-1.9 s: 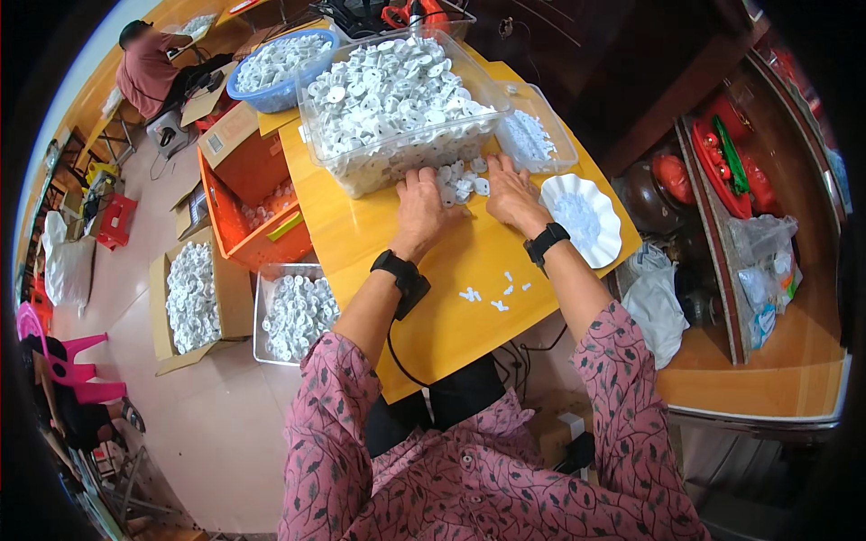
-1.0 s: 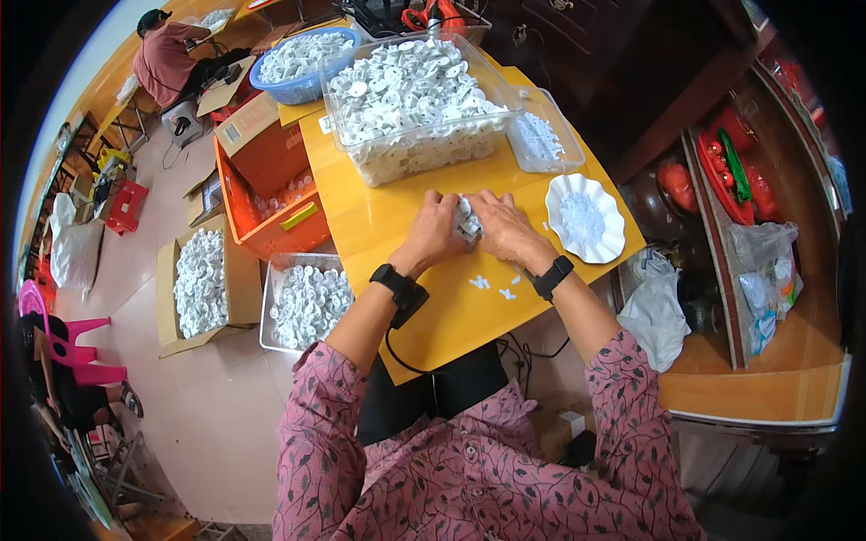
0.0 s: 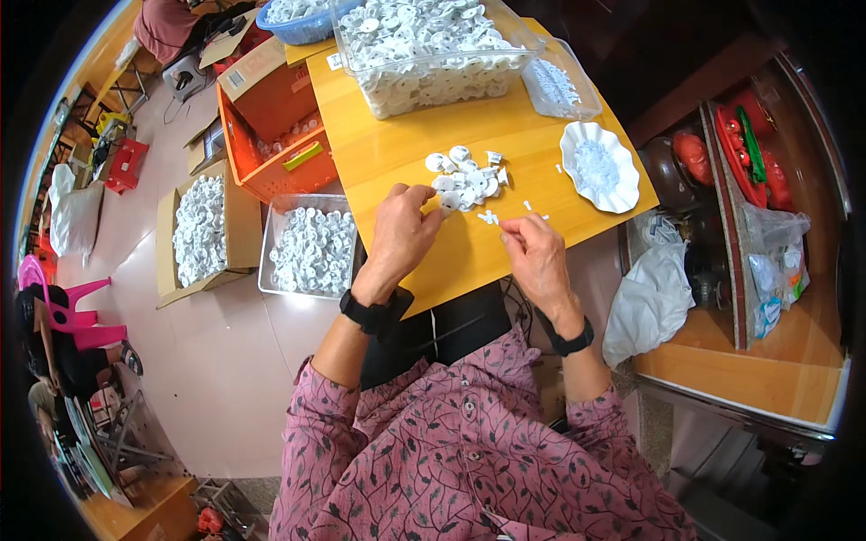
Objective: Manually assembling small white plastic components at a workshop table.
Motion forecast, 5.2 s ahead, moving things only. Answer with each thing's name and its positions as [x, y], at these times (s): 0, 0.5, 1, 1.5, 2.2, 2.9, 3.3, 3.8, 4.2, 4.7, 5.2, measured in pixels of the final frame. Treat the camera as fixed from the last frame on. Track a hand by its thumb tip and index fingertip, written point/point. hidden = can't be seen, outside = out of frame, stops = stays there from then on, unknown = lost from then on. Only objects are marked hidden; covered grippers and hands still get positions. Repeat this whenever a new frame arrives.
white plastic disc: [448, 202] [451, 212] [460, 250] [451, 253] [447, 252] [448, 249] [448, 254] [455, 253] stops
tiny white plastic pin: hidden hidden hidden [495, 240] [479, 245] [480, 271] [480, 274] [482, 268] [484, 262] [480, 261] [476, 259]
left hand: [441, 212]/[429, 194] [448, 211]/[434, 209] [453, 246]/[450, 249] [455, 266]/[449, 235] [451, 264]/[447, 236] [450, 265]/[445, 234] [448, 264]/[447, 237] [455, 268]/[451, 234] [459, 270]/[457, 239] stops
right hand: [510, 235]/[508, 227] [520, 260]/[520, 254] [505, 247]/[498, 227] [506, 245]/[495, 223] [498, 261]/[490, 242] [496, 291]/[489, 272] [493, 286]/[489, 276] [498, 277]/[501, 272] [487, 265]/[490, 265] [486, 262]/[487, 258] [487, 259]/[489, 256]

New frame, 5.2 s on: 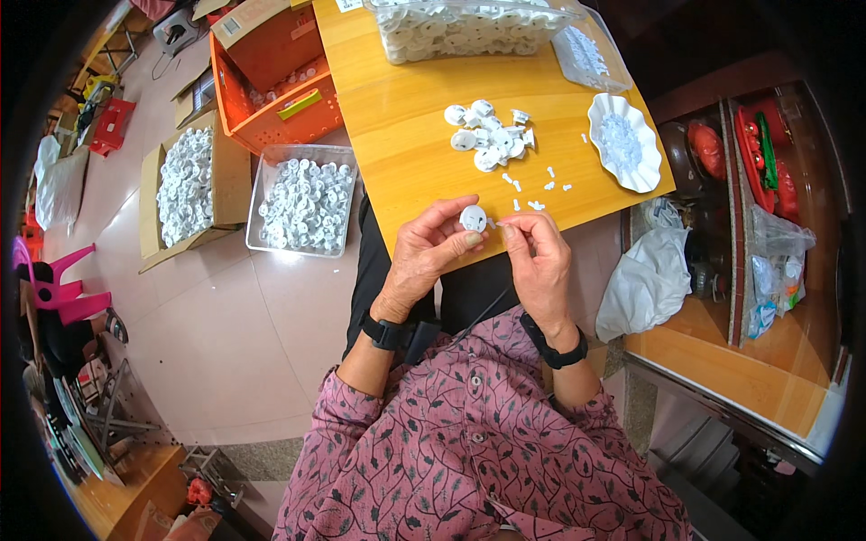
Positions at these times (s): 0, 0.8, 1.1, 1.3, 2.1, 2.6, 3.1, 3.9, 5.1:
white plastic disc: [472, 219] [476, 224] [480, 231] [483, 235] [480, 227] [477, 229] [478, 230] [475, 232] hidden
left hand: [476, 237]/[475, 202] [479, 242]/[478, 211] [485, 248]/[484, 217] [488, 254]/[489, 223] [479, 243]/[481, 216] [479, 244]/[481, 220] [480, 244]/[481, 220] [475, 247]/[478, 219] [431, 163]/[421, 149]
right hand: [508, 226]/[509, 223] [494, 227]/[499, 224] [497, 232]/[505, 229] [498, 236]/[506, 236] [498, 227]/[501, 224] [496, 230]/[499, 225] [497, 227]/[497, 227] [488, 228]/[491, 226] [505, 237]/[497, 222]

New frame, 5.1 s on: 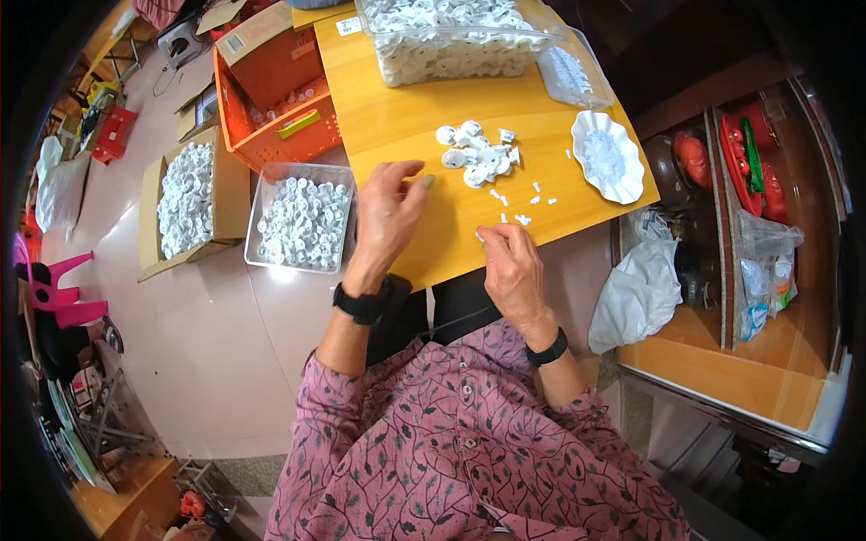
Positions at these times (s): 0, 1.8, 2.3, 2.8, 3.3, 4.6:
white plastic disc: [453, 158] [470, 227] [475, 231] [474, 236] stops
tiny white plastic pin: [479, 237] [508, 240] [501, 241] [484, 236] [483, 236] hidden
left hand: [423, 180]/[414, 167] [459, 229]/[462, 206] [468, 240]/[471, 215] [471, 248]/[471, 224] stops
right hand: [494, 249]/[486, 234] [509, 243]/[507, 237] [504, 241]/[503, 235] [486, 239]/[487, 233] stops

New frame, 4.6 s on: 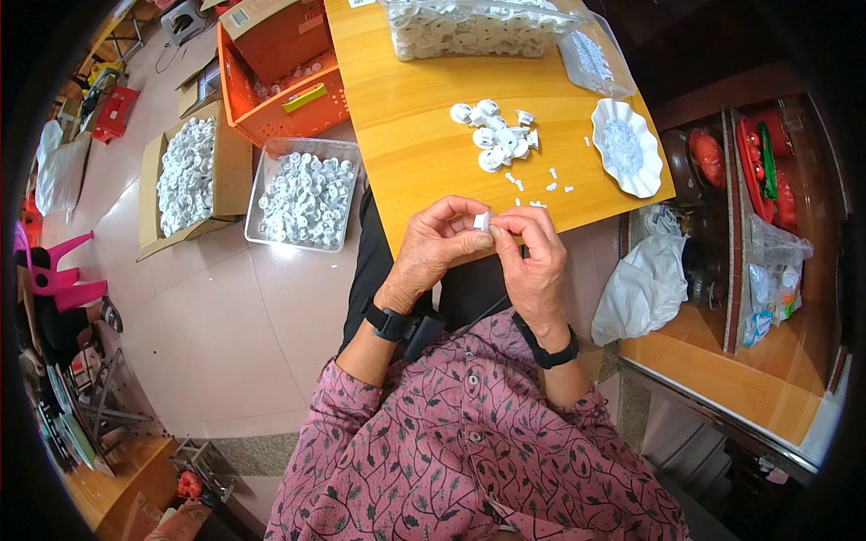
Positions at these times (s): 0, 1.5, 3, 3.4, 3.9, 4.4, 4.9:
white plastic disc: [482, 222] [406, 194] hidden hidden hidden hidden hidden
white plastic disc: hidden hidden [458, 189] [473, 205] [465, 207] [471, 213] [478, 220]
tiny white plastic pin: hidden hidden [518, 204] [518, 204] [508, 225] [509, 240] [495, 221]
left hand: [485, 236]/[485, 211] [403, 201]/[400, 183] [463, 196]/[454, 183] [465, 207]/[468, 199] [442, 203]/[462, 186] [453, 214]/[470, 196] [461, 218]/[477, 202]
right hand: [499, 227]/[503, 220] [513, 229]/[509, 213] [549, 206]/[548, 189] [538, 224]/[536, 211] [518, 257]/[516, 230] [517, 250]/[518, 245] [501, 228]/[509, 222]

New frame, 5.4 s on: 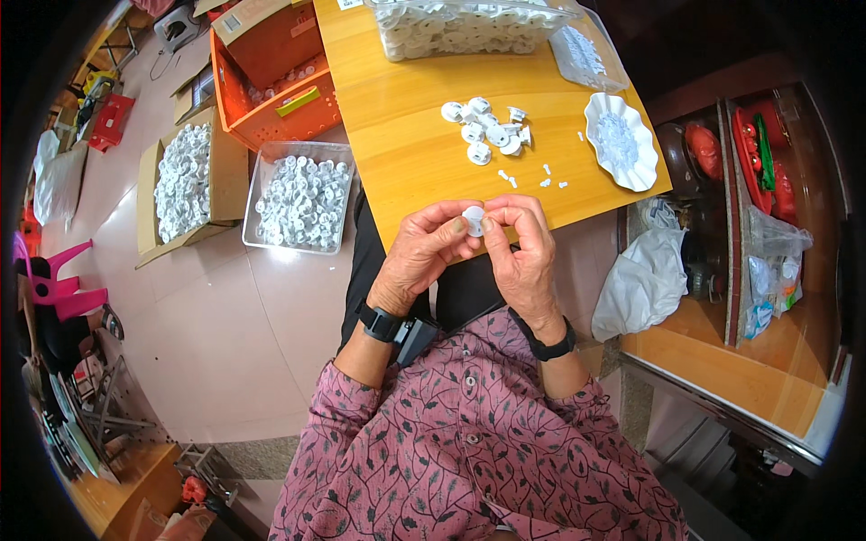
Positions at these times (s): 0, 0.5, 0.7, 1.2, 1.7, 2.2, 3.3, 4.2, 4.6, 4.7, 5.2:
white plastic disc: [474, 220] [475, 224] [474, 222] [473, 222] [474, 222] [473, 223] [428, 214] hidden hidden hidden hidden
white plastic disc: [479, 153] [479, 153] [479, 153] [479, 153] [479, 153] [479, 153] [479, 153] [446, 178] [453, 194] stops
left hand: [457, 220]/[475, 205] [462, 224]/[474, 207] [464, 224]/[475, 207] [458, 218]/[473, 206] [467, 223]/[475, 209] [457, 218]/[473, 211] [405, 208]/[423, 201] [448, 207]/[434, 174] [457, 204]/[448, 184] stops
right hand: [489, 222]/[496, 217] [491, 223]/[498, 220] [490, 226]/[497, 222] [491, 224]/[494, 217] [488, 223]/[492, 221] [491, 222]/[491, 216] [472, 199]/[473, 197] [483, 203]/[461, 179] [528, 217]/[525, 203] [541, 219]/[540, 207] [513, 210]/[511, 189]

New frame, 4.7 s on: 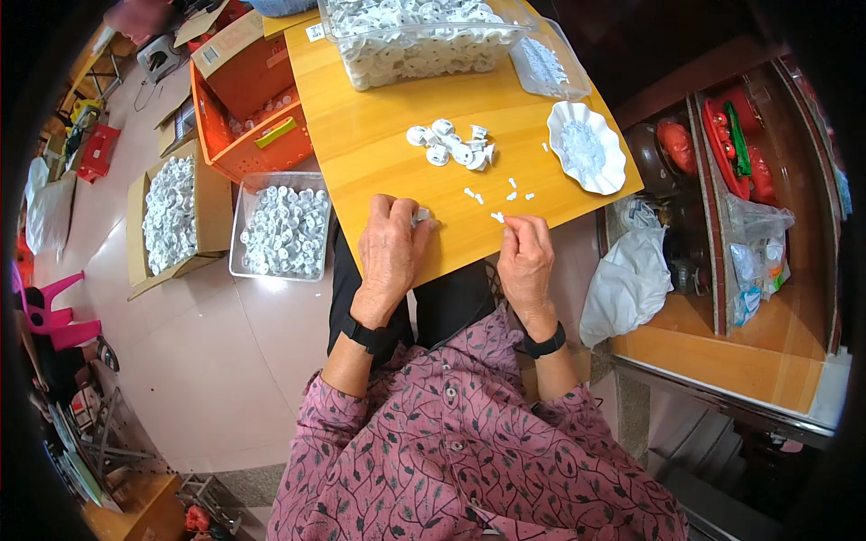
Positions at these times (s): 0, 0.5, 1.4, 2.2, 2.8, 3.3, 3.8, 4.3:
white plastic disc: [421, 216] [419, 221] [422, 219] [424, 231] [431, 236] stops
tiny white plastic pin: [468, 192] [468, 192] [458, 249] [456, 249] [455, 241] [446, 240] hidden hidden
left hand: [427, 224]/[415, 210] [421, 226]/[413, 211] [414, 220]/[420, 210] [403, 227]/[423, 211] [412, 230]/[432, 218] [416, 232]/[432, 220] stops
right hand: [510, 232]/[508, 220] [482, 225]/[479, 206] [464, 274]/[464, 252] [458, 251]/[456, 243] [463, 242]/[461, 233] [453, 242]/[452, 232] stops

